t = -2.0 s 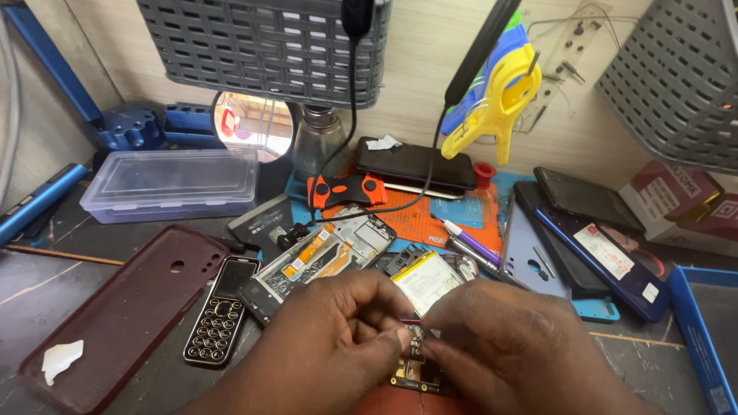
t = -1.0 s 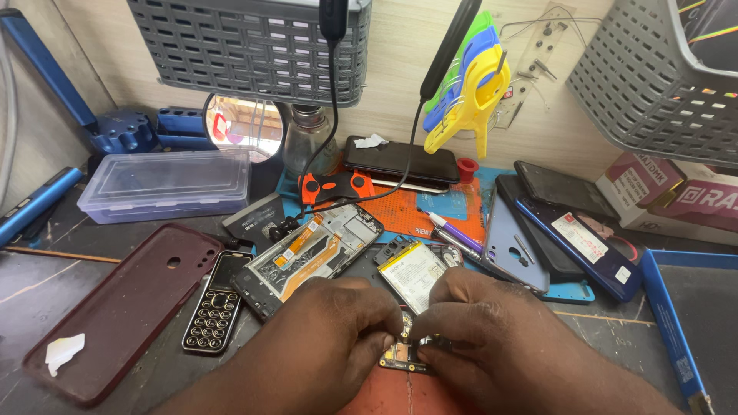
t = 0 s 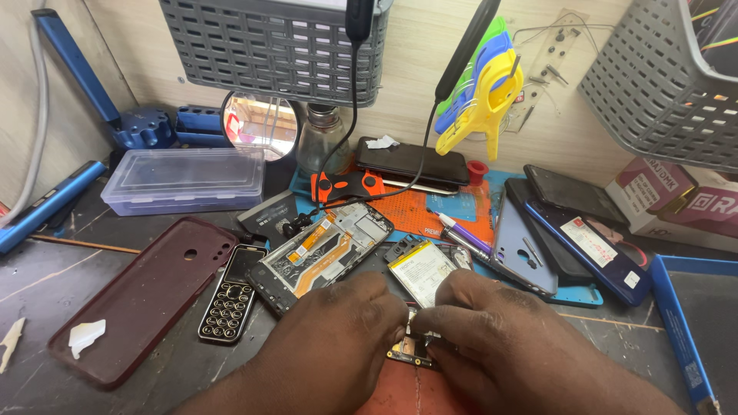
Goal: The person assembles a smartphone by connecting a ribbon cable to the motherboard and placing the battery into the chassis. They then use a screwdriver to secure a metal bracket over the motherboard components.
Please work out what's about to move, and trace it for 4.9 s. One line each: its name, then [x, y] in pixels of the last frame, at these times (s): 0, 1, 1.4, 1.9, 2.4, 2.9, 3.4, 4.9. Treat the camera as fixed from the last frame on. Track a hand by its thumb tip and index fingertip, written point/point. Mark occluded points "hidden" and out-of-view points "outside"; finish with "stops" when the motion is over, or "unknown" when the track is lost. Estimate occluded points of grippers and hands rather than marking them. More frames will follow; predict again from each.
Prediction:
phone motherboard: [412, 340] [408, 341] [409, 339] [409, 338] [433, 345] [434, 342] [434, 342] [445, 341]
phone chassis with orange ribbon cables: [321, 256] [321, 256] [321, 256] [321, 256] [321, 256] [321, 256] [331, 245] [385, 291]
white battery with yellow edges: [426, 274] [426, 274] [426, 274] [426, 274] [426, 274] [442, 287] [494, 258] [579, 247]
left hand: [394, 332]/[390, 331] [392, 332]/[395, 320] [396, 333]/[387, 323] [387, 332]/[395, 314] [398, 327]/[399, 311] [382, 286]/[371, 261] [349, 277]/[304, 205] [412, 325]/[328, 179]
right hand: [447, 361]/[436, 348] [446, 372]/[427, 348] [443, 368]/[433, 353] [448, 365]/[436, 351] [454, 310]/[447, 282] [440, 323]/[454, 241] [444, 302]/[464, 240] [457, 370]/[465, 352]

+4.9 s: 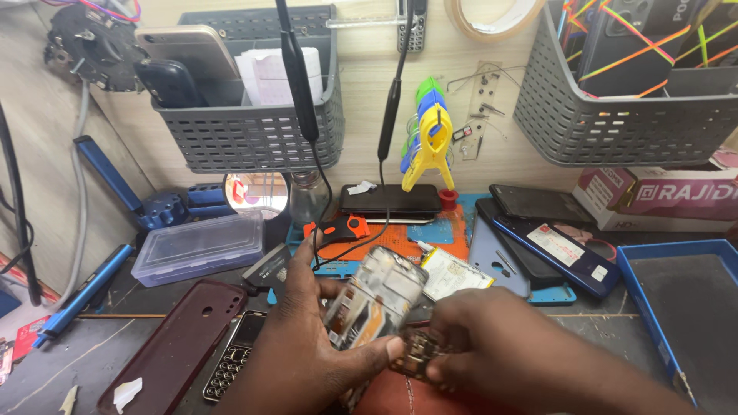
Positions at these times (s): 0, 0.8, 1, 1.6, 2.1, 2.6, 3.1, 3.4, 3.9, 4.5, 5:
phone motherboard: [422, 353] [421, 296] [418, 299] [423, 290] [429, 299] [422, 293] [415, 302] stops
phone chassis with orange ribbon cables: [364, 317] [389, 329] [389, 334] [392, 337] [393, 338] [392, 335] stops
left hand: [390, 342]/[308, 230] [383, 351]/[340, 261] [387, 354]/[346, 264] [391, 358]/[346, 266] [398, 357]/[348, 264] [397, 355]/[345, 263] [397, 353]/[342, 263] stops
right hand: [437, 377]/[446, 361] [438, 293]/[437, 305] [435, 295]/[436, 302] [436, 275]/[440, 288] [442, 276]/[443, 298] [434, 279]/[440, 295] [434, 296]/[437, 305] [428, 293]/[430, 304] [431, 294]/[435, 304] [430, 288]/[435, 301] [436, 281]/[434, 295]

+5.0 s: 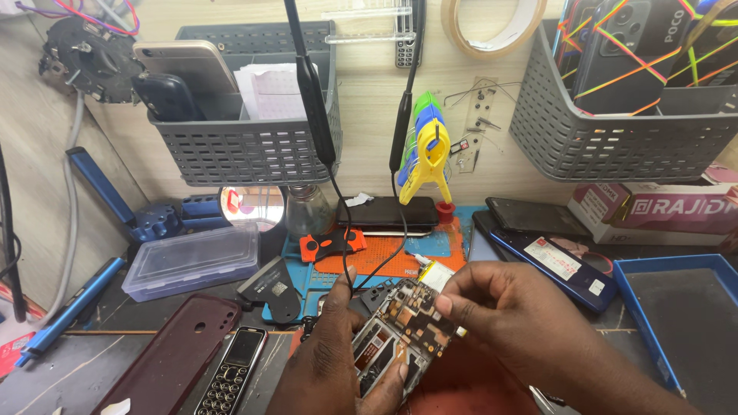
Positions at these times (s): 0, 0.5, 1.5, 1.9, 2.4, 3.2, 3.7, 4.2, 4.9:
phone motherboard: [420, 318] [415, 318] [417, 321] [403, 321] [399, 333] [381, 321] [384, 325] [392, 326] [393, 323]
phone chassis with orange ribbon cables: [386, 352] [386, 353] [395, 358] [386, 364] [381, 374] [374, 364] [378, 366] [384, 366] [389, 363]
left hand: [399, 368]/[338, 275] [401, 370]/[339, 273] [383, 345]/[328, 271] [363, 331]/[338, 264] [354, 331]/[332, 267] [342, 320]/[312, 259] [347, 329]/[315, 263] [352, 332]/[321, 266] [357, 332]/[338, 270]
right hand: [436, 298]/[434, 311] [433, 302]/[435, 316] [434, 326]/[420, 323] [420, 328]/[391, 306] [415, 340]/[396, 329] [415, 327]/[420, 306] [420, 327]/[439, 325] [427, 320]/[440, 308] [418, 312]/[433, 299]

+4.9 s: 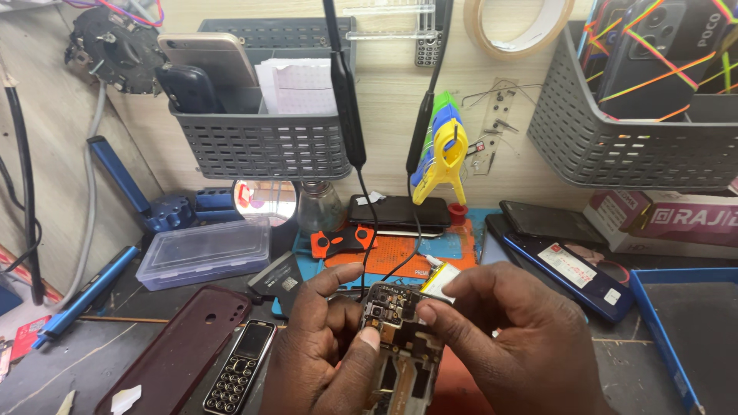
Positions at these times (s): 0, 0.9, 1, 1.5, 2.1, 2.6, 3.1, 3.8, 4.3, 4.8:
phone motherboard: [404, 324] [388, 317] [390, 318] [398, 327] [394, 316] [396, 318] [394, 313] [398, 314] [394, 319] [400, 316]
phone chassis with orange ribbon cables: [399, 364] [383, 355] [385, 356] [393, 362] [386, 355] [393, 357] [387, 353] [393, 354] [388, 359] [393, 357]
left hand: [368, 331]/[350, 269] [364, 333]/[343, 274] [364, 341]/[346, 284] [376, 351]/[374, 299] [368, 342]/[364, 284] [364, 321]/[351, 272] [348, 325]/[351, 273] [358, 323]/[345, 271] [369, 330]/[371, 301] [365, 333]/[380, 305]
right hand: [430, 314]/[445, 302] [431, 320]/[426, 290] [430, 325]/[432, 292] [439, 339]/[448, 284] [433, 314]/[431, 290] [431, 316]/[430, 302] [424, 342]/[432, 289] [424, 334]/[425, 284] [401, 352]/[391, 310] [404, 343]/[390, 304]

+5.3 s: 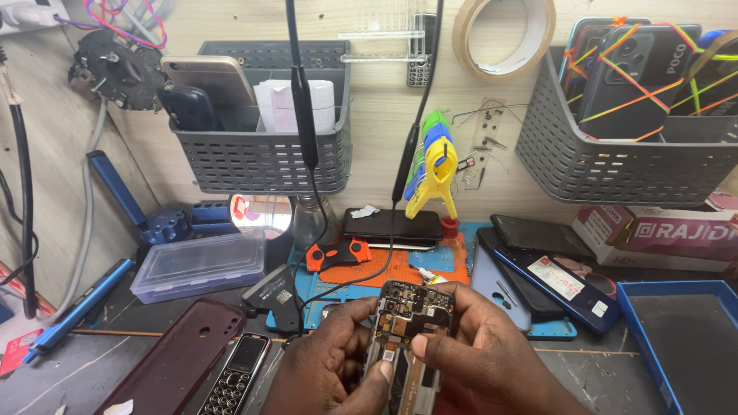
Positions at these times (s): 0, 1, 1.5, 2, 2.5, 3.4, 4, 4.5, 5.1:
phone motherboard: [413, 316] [413, 318] [415, 318] [393, 345] [401, 408] outside stops
phone chassis with orange ribbon cables: [404, 357] [403, 360] [405, 359] [394, 382] outside outside stops
white battery with yellow edges: [442, 281] [442, 281] [442, 281] [442, 281] [453, 313] [434, 320] [447, 312] [385, 356] outside
black motherboard cover bracket: hidden hidden hidden [395, 313] [395, 313] [372, 329] hidden hidden [361, 297]
left hand: [383, 365]/[385, 299] [390, 369]/[385, 301] [397, 371]/[393, 300] [366, 343]/[373, 318] [379, 408]/[373, 376] [380, 302]/[368, 282] [362, 283]/[344, 258] [397, 316]/[400, 301] outside
right hand: [421, 336]/[404, 296] [407, 340]/[403, 295] [402, 333]/[411, 295] [428, 311]/[390, 324] [441, 312]/[446, 287] [451, 297]/[473, 260] [451, 296]/[471, 280] [445, 325]/[444, 280] [432, 310]/[429, 284]

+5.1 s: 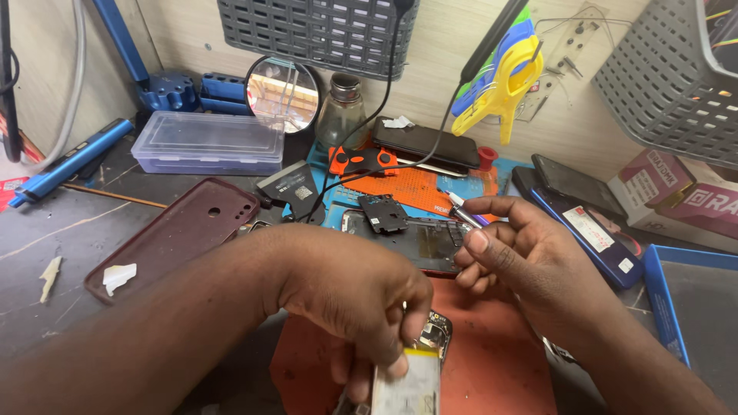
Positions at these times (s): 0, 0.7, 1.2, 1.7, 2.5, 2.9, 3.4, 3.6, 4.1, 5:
white battery with yellow edges: [407, 392] [395, 400] [397, 394] [401, 393] [392, 393] [385, 396] [395, 392] [391, 391] [388, 393] [390, 402]
left hand: [397, 378]/[406, 348] [396, 376]/[390, 349] [374, 396]/[393, 354] outside/[385, 358] [379, 409]/[354, 346] [374, 411]/[334, 351] [380, 407]/[355, 344] [377, 406]/[353, 343] [379, 410]/[331, 352] [364, 379]/[331, 333]
right hand: [477, 235]/[466, 211] [462, 259]/[456, 221] [458, 266]/[453, 223] [461, 271]/[449, 224] [426, 358]/[442, 324] [417, 366]/[436, 326] [423, 362]/[435, 313] [427, 361]/[439, 317] [422, 363]/[438, 317] [434, 365]/[438, 317]

